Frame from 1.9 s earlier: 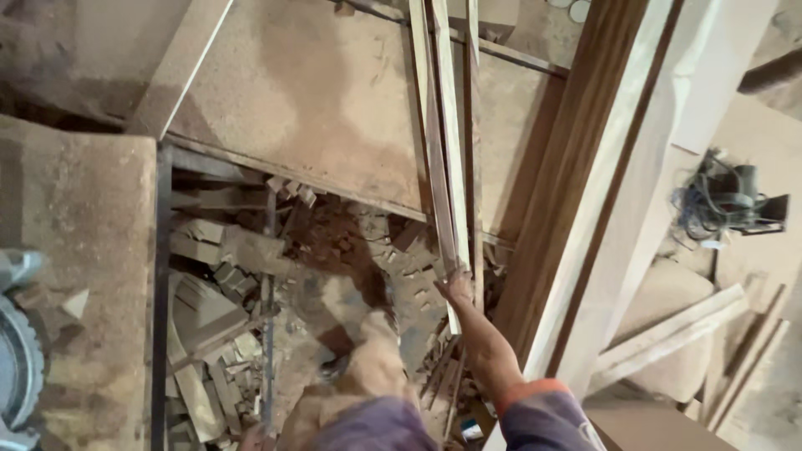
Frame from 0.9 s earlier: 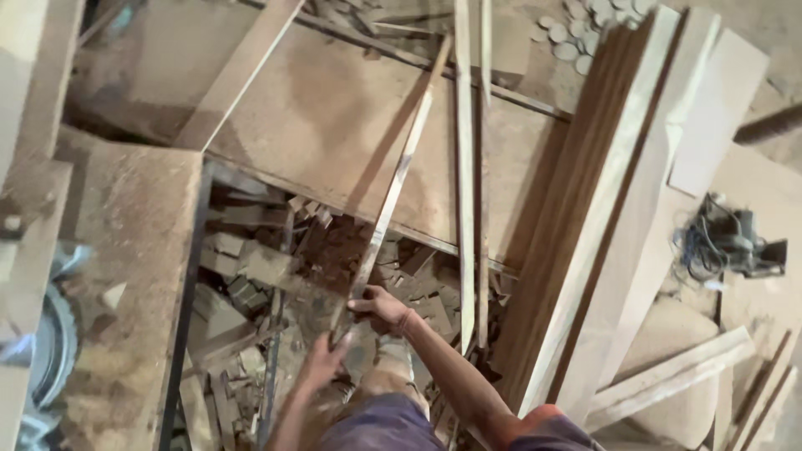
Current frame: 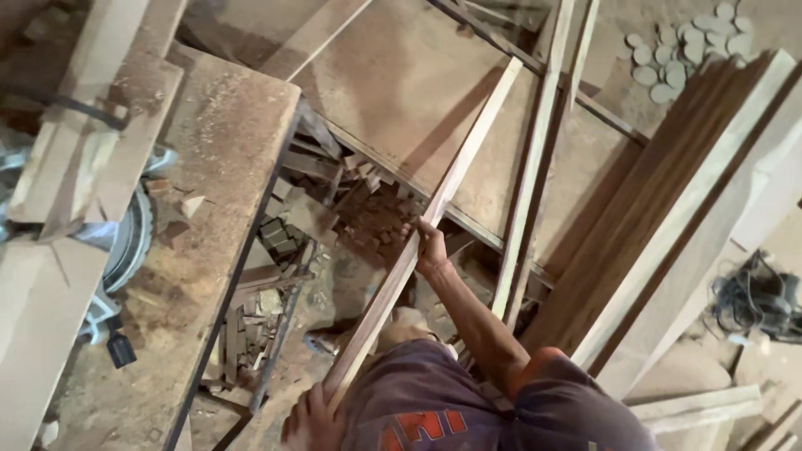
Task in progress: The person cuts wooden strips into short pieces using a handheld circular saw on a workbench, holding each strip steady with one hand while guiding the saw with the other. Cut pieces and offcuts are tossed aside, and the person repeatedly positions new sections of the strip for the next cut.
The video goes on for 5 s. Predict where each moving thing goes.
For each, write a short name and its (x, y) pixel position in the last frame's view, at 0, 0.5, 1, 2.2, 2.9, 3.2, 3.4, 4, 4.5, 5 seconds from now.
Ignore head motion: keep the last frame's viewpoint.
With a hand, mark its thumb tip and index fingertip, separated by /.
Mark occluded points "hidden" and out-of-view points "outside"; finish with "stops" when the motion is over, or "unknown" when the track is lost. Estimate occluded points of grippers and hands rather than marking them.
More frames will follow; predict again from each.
long wooden strip: (420, 236) (367, 256) (223, 294) outside outside outside outside outside outside outside
left hand: (338, 397)/(317, 386) (275, 417)/(245, 404) (218, 435)/(187, 430) outside (44, 409)/(10, 411) (40, 396)/(18, 397) (46, 393)/(19, 395) (39, 395)/(9, 399) (21, 395)/outside (7, 397)/outside
right hand: (419, 211)/(406, 216) (384, 211)/(376, 220) (219, 339)/(207, 338) (54, 334)/(81, 339) (48, 344)/(67, 339) (189, 337)/(200, 336) (249, 268)/(259, 267) (57, 275)/(70, 258) outside outside

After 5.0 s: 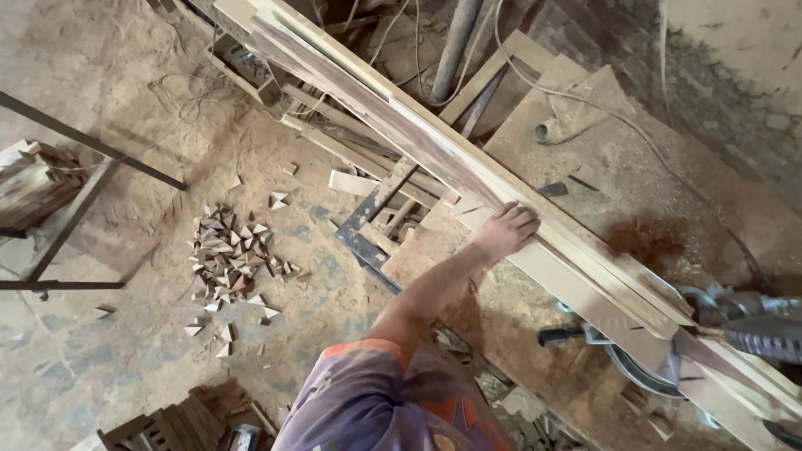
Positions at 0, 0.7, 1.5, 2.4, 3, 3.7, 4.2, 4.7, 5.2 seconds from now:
long wooden strip: (451, 169) (451, 171) (433, 153) (430, 159) (432, 141) (422, 156) (449, 179) (493, 199) (503, 208)
short wooden piece: (335, 147) (335, 147) (324, 131) (253, 172) (362, 139) (523, 133) stops
yellow miter saw: (762, 332) (762, 332) (762, 332) (762, 332) (762, 332) (762, 332) (762, 332) (762, 332) outside
left hand: (541, 236)/(543, 219) (336, 112)/(329, 110) (291, 63)/(298, 77) (199, 153)/(227, 136) (337, 115)/(371, 110) (504, 231)/(519, 219) (505, 228)/(511, 213) (546, 258)/(555, 249) (537, 253)/(546, 243)
right hand: (709, 374)/(711, 360) (466, 262)/(457, 261) (460, 169)/(454, 170) (456, 164)/(442, 176) (406, 187)/(408, 190) (537, 143)/(551, 139) (572, 420)/(595, 406) outside outside

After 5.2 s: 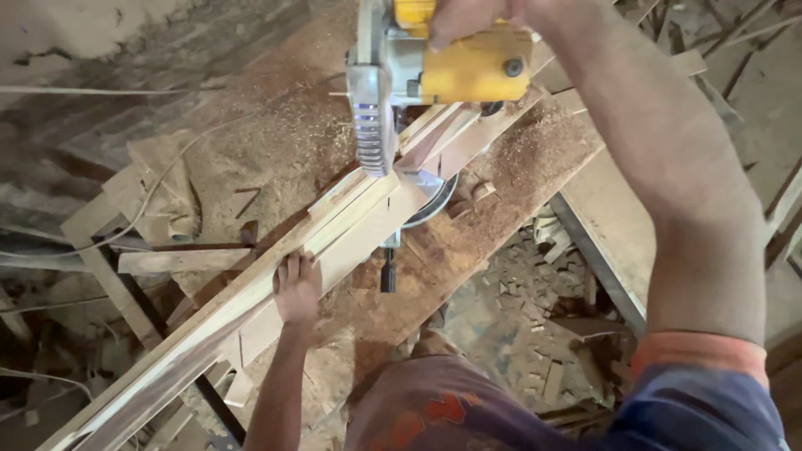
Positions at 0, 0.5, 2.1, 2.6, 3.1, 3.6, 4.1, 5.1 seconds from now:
long wooden strip: (251, 304) (235, 322) (208, 341) (212, 346) (191, 376) (239, 348) (237, 341) (238, 315)
yellow miter saw: (432, 69) (430, 128) hidden (435, 67) stops
left hand: (312, 264)/(304, 253) (319, 257)/(311, 247) (336, 264)/(319, 242) (357, 270)/(320, 238) (311, 312)/(282, 286) (273, 313)/(261, 296) (266, 288)/(259, 289) (300, 277)/(290, 263)
right hand: (444, 46)/(448, 32) (442, 160)/(432, 129) unknown

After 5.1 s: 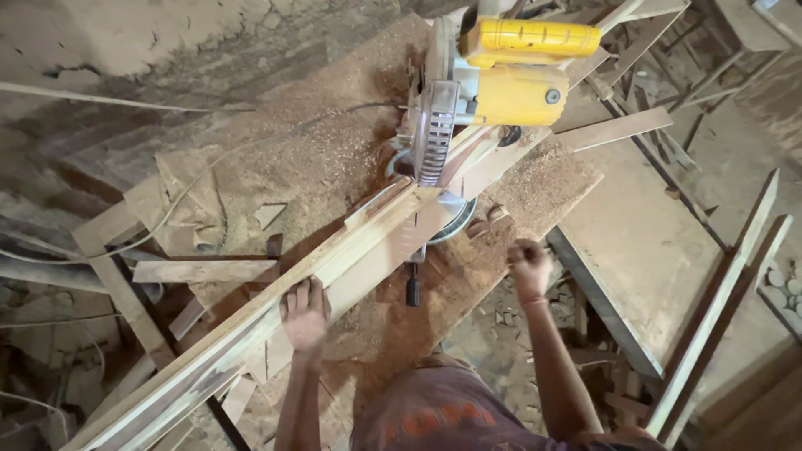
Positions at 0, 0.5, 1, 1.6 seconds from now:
yellow miter saw: (484, 95) (484, 95) (482, 101) (463, 163)
left hand: (323, 291)/(314, 277) (345, 277)/(336, 264) (343, 271)/(338, 261) (346, 267)/(340, 260)
right hand: (515, 244)/(515, 238) (704, 71)/(698, 63) (506, 81)/(492, 55) (467, 207)/(471, 181)

